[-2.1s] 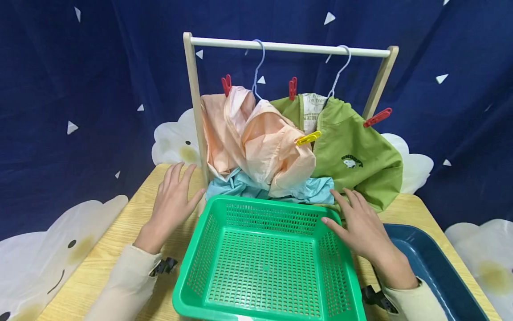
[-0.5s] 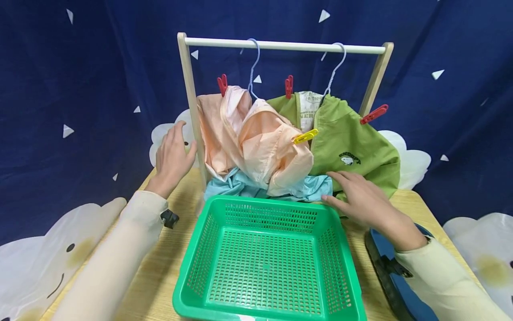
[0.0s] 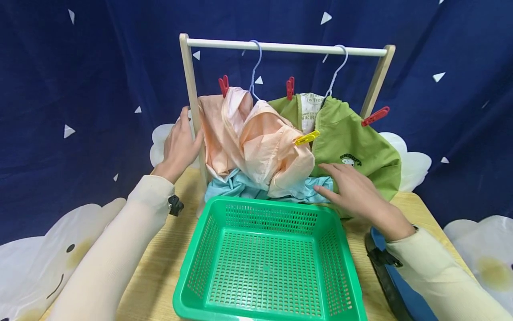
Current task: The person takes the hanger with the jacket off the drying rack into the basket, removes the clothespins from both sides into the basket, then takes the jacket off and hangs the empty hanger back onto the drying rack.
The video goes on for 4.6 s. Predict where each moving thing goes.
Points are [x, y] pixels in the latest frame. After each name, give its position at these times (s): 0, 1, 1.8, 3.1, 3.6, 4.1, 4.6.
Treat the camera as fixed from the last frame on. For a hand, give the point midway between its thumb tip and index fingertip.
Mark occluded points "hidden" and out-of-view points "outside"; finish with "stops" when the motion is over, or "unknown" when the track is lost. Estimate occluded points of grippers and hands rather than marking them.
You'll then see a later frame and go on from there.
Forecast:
blue hanger: [252, 82] [252, 82] [252, 82] [248, 83] [248, 82] [253, 78] [263, 71]
red clothespin: [224, 86] [224, 86] [223, 85] [219, 85] [219, 84] [223, 75] [231, 66]
left hand: [198, 117] [202, 126] stops
right hand: [319, 175] [306, 153] [300, 159] [285, 155] [287, 158] [291, 155] [295, 151]

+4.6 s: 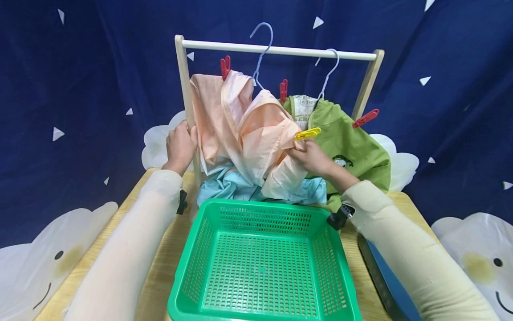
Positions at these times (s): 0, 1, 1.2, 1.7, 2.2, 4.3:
peach and light blue jacket: [252, 143] [256, 145] [257, 146] [260, 147] [264, 148] hidden
blue hanger: [256, 73] [271, 79] [275, 81] [281, 84] [289, 86] hidden
yellow clothespin: [308, 134] [327, 142] [331, 144] [339, 147] [349, 149] hidden
red clothespin: [225, 68] [235, 74] [237, 77] [242, 80] [247, 81] hidden
right hand: [289, 152] [306, 158] [310, 160] [317, 164] [326, 167] unknown

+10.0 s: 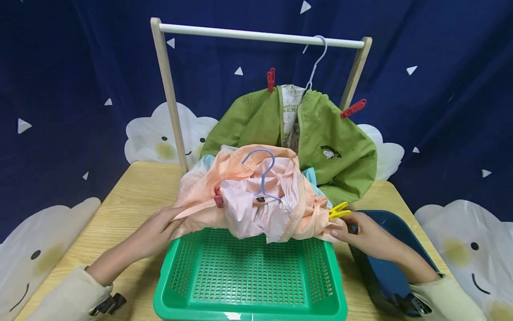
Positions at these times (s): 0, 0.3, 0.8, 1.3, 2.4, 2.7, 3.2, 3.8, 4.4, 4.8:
yellow clothespin: [339, 211] [339, 213] [338, 213] [338, 213] [347, 211] [355, 208] [365, 205] [374, 206] [373, 211] [367, 216]
right hand: [331, 226] [338, 211] [344, 208] [346, 209] [358, 207] [367, 205] [376, 205] [383, 203] [383, 208] [376, 213]

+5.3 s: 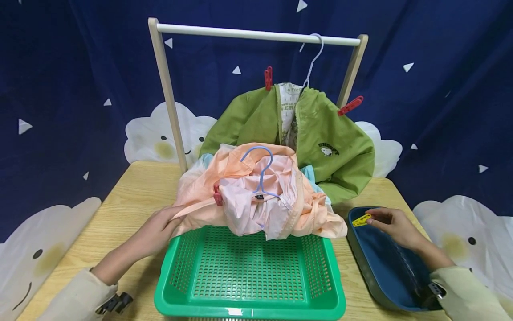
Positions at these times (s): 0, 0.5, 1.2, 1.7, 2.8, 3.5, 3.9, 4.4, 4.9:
yellow clothespin: [362, 220] [361, 230] [362, 237] stops
right hand: [369, 216] [366, 228] [366, 229] [372, 225] [359, 220] [340, 223] [331, 226] [317, 227] [304, 223]

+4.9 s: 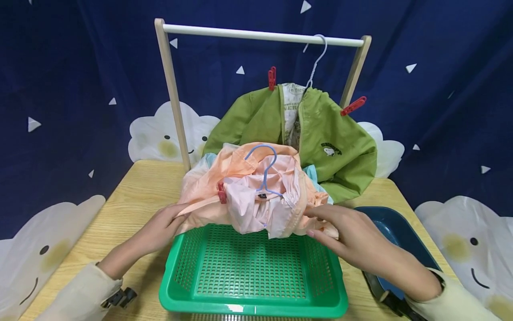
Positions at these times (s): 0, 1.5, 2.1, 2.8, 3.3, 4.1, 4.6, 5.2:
peach and light blue jacket: [257, 189] [257, 188] [255, 181] [255, 177] [256, 174] [257, 170] [257, 169] [256, 177]
blue hanger: [265, 185] [264, 184] [265, 180] [264, 177] [264, 175] [266, 171] [265, 171] [265, 177]
right hand: [307, 222] [257, 214] [230, 208] [226, 200] [221, 189] [226, 195] [222, 193] [223, 203]

